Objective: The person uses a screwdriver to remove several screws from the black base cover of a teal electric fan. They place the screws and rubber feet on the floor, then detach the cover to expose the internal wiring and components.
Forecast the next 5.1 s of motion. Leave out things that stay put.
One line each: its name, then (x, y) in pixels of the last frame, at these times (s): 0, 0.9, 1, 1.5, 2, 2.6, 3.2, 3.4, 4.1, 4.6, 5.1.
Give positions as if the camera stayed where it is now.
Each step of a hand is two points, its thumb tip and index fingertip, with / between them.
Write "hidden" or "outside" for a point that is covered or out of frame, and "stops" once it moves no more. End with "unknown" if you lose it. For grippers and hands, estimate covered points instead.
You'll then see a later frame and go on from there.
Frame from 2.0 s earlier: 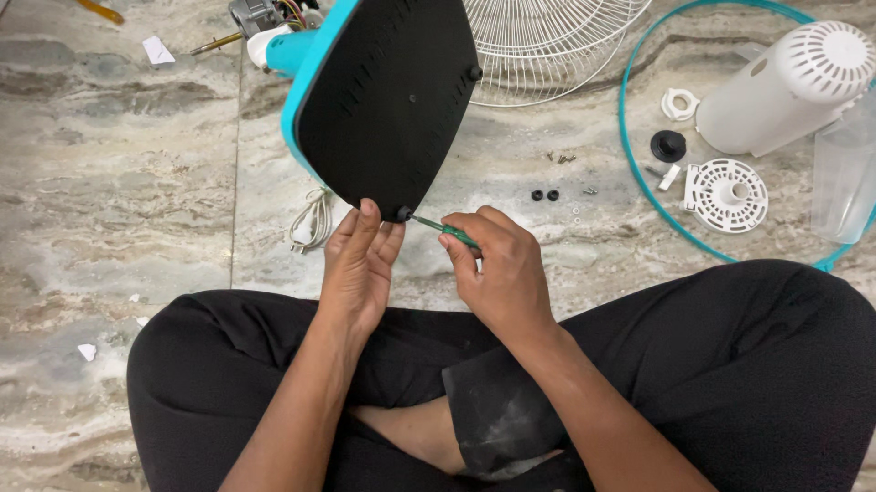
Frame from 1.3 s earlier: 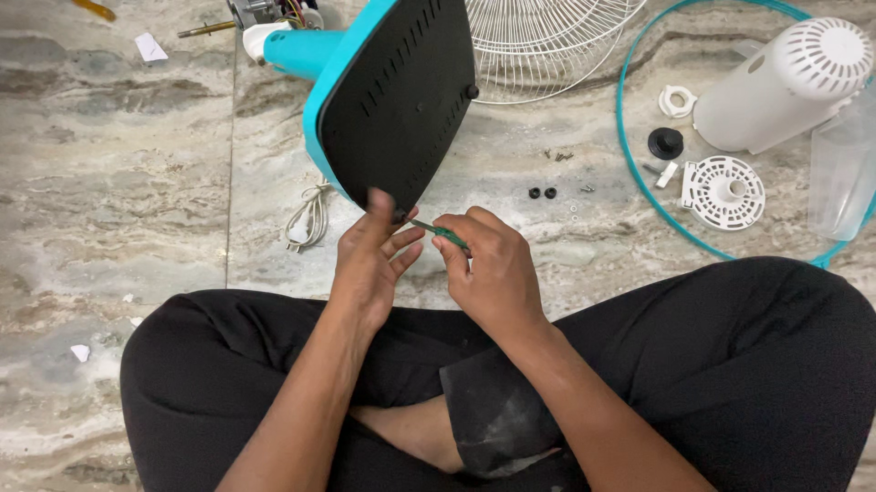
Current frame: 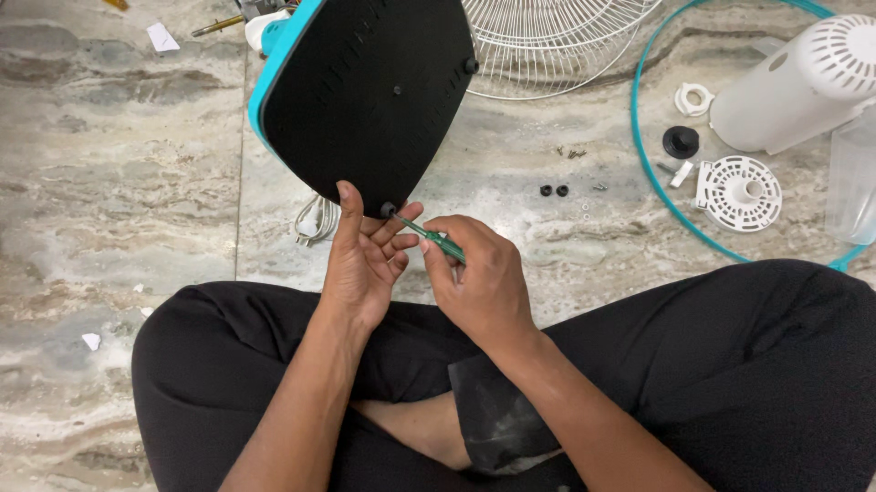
teal fan stand with black base cover: (364, 90) (352, 84) (353, 84) (348, 84) (359, 86) (360, 88) (385, 97) (384, 96) (379, 91) (377, 90) (387, 88)
green screwdriver: (431, 236) (430, 230) (430, 230) (422, 234) (426, 232) (423, 227) (435, 228) (430, 233) (430, 227) (417, 225) (431, 225)
left hand: (339, 192)/(401, 213) (317, 193)/(391, 210) (320, 193)/(391, 210) (316, 194)/(388, 213) (326, 190)/(393, 214) (326, 189)/(391, 215) (357, 189)/(397, 226) (354, 186)/(393, 228) (353, 185)/(391, 227) (351, 184)/(390, 238) (356, 188)/(396, 225)
right hand: (423, 241)/(427, 229) (418, 235)/(422, 223) (420, 236)/(423, 223) (414, 241)/(417, 227) (417, 235)/(415, 225) (415, 241)/(412, 218) (431, 224)/(423, 228) (437, 227)/(418, 248) (423, 230)/(420, 238) (420, 237)/(420, 218) (432, 219)/(429, 216)

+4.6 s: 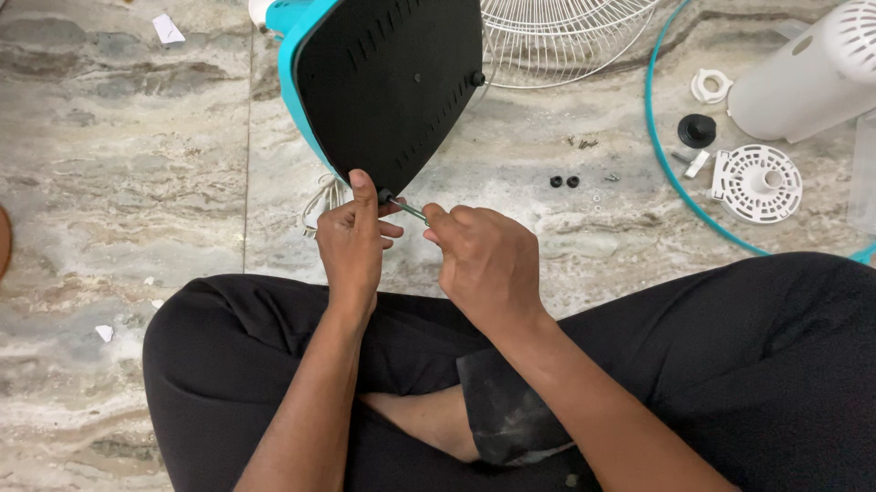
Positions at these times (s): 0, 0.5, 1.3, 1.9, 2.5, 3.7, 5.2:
green screwdriver: (426, 217) (440, 217) (432, 214) (439, 212) (437, 216) (444, 221) (452, 220)
left hand: (359, 175)/(398, 230) (365, 180)/(405, 218) (367, 181)/(406, 217) (367, 180)/(406, 220) (364, 182)/(404, 218) (420, 210)/(413, 206) (413, 204)/(406, 208)
right hand: (429, 229)/(429, 210) (441, 211)/(437, 208) (437, 221)/(427, 204) (444, 207)/(438, 206) (424, 225)/(437, 197) (440, 227)/(437, 196) (454, 232)/(456, 221)

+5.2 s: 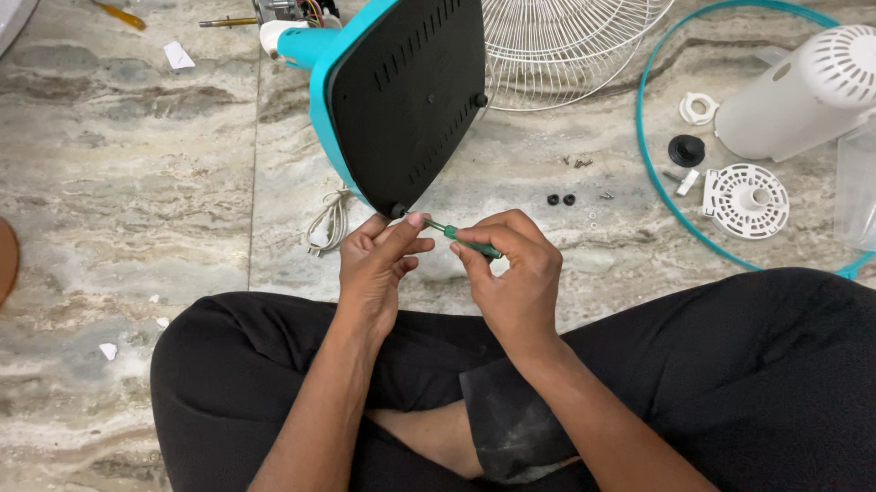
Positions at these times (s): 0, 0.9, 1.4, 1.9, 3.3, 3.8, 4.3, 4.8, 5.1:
green screwdriver: (454, 234) (455, 229) (454, 228) (457, 226) (455, 234) (471, 196) (441, 198) (437, 208) (453, 203)
black rubber foot: (398, 210) (398, 210) (398, 210) (398, 210) (398, 210) (398, 210) (407, 210) (409, 213) (422, 212)
left hand: (416, 218)/(409, 221) (420, 220)/(405, 223) (421, 216)/(410, 217) (418, 221)/(414, 203) (413, 224)/(413, 216) (390, 212)/(402, 214) (386, 223)/(391, 230) (387, 228)/(404, 224) (389, 229)/(409, 220)
right hand: (456, 245)/(458, 234) (450, 228)/(458, 227) (451, 235)/(453, 226) (457, 233)/(465, 210) (457, 241)/(455, 220) (477, 212)/(453, 204) (406, 220)/(419, 201) (412, 220)/(415, 205) (421, 218)/(424, 211)

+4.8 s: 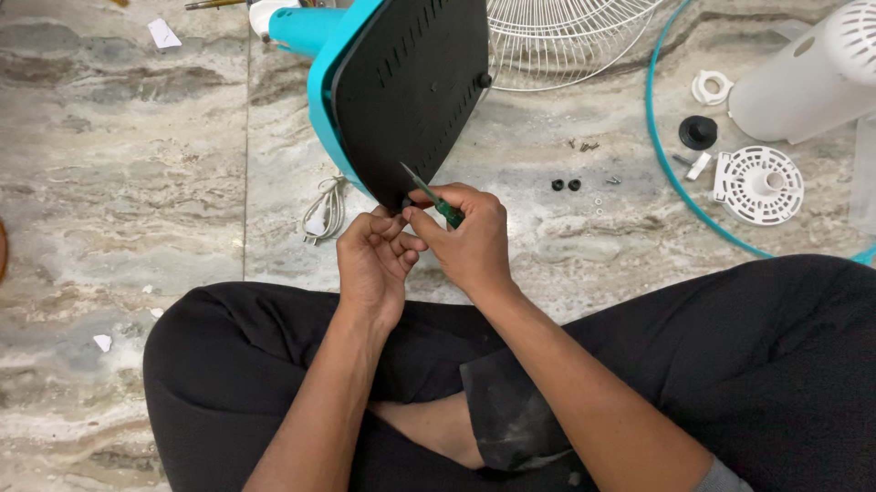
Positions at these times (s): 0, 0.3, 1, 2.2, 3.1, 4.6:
teal fan stand with black base cover: (407, 86) (409, 90) (412, 131) stops
green screwdriver: (435, 198) (451, 192) (476, 194) (534, 175) (526, 176) (637, 143)
black rubber foot: (407, 204) (421, 202) (446, 206) (508, 195) (500, 195) (493, 191)
small metal screw: (412, 201) (414, 202) (444, 205) (510, 189) (505, 180) (621, 167)
left hand: (384, 219)/(402, 214) (387, 220)/(407, 210) (393, 244)/(404, 234) (497, 207)/(495, 194) (495, 202)/(501, 192) (495, 199)/(493, 187)
right hand: (410, 210)/(413, 195) (419, 208)/(422, 201) (443, 212)/(447, 210) (511, 205)/(514, 195) (506, 201)/(512, 193) (627, 165)/(643, 164)

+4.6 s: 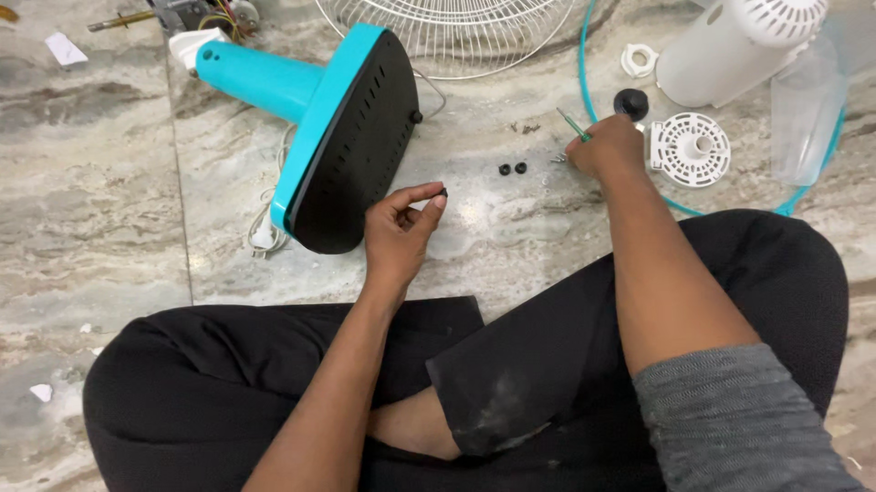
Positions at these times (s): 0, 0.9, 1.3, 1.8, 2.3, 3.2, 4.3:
green screwdriver: (578, 130) (582, 120) (493, 185) (484, 188) (478, 194) (464, 194) (476, 187)
black rubber foot: (442, 193) (438, 193) (441, 201) (428, 192) stops
left hand: (444, 201)/(441, 188) (444, 203)/(433, 177) (450, 215)/(443, 184) (424, 193)/(436, 196) (424, 196)/(430, 200) (420, 193)/(431, 196) (425, 196)/(435, 204)
right hand: (570, 152)/(585, 150) (576, 133)/(583, 134) (498, 196)/(498, 183) (481, 197)/(481, 182) (476, 208)/(471, 193) (454, 200)/(461, 190) (465, 186)/(471, 184)

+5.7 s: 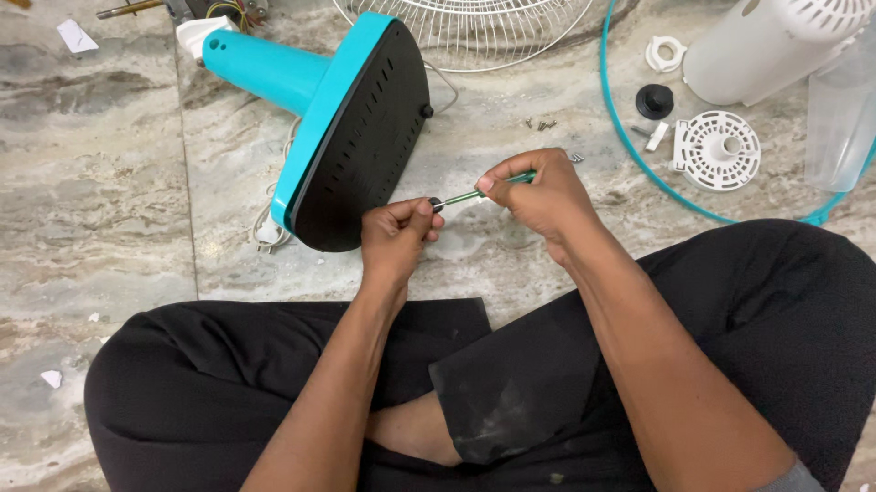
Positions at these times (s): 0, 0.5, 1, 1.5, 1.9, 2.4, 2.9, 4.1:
green screwdriver: (485, 190) (490, 172) (487, 160) (481, 162) (482, 162) (479, 164) (476, 166) (486, 169)
left hand: (431, 201)/(442, 207) (426, 193)/(437, 194) (443, 213)/(440, 188) (441, 212)/(441, 189) (442, 212)/(442, 190) (439, 216)/(442, 193) (435, 217)/(442, 196) (456, 220)/(444, 199)
right hand: (477, 185)/(483, 186) (477, 171)/(483, 172) (474, 151)/(482, 155) (467, 155)/(475, 161) (466, 155)/(474, 167) (462, 157)/(474, 171) (456, 162)/(472, 172) (473, 149)/(487, 170)

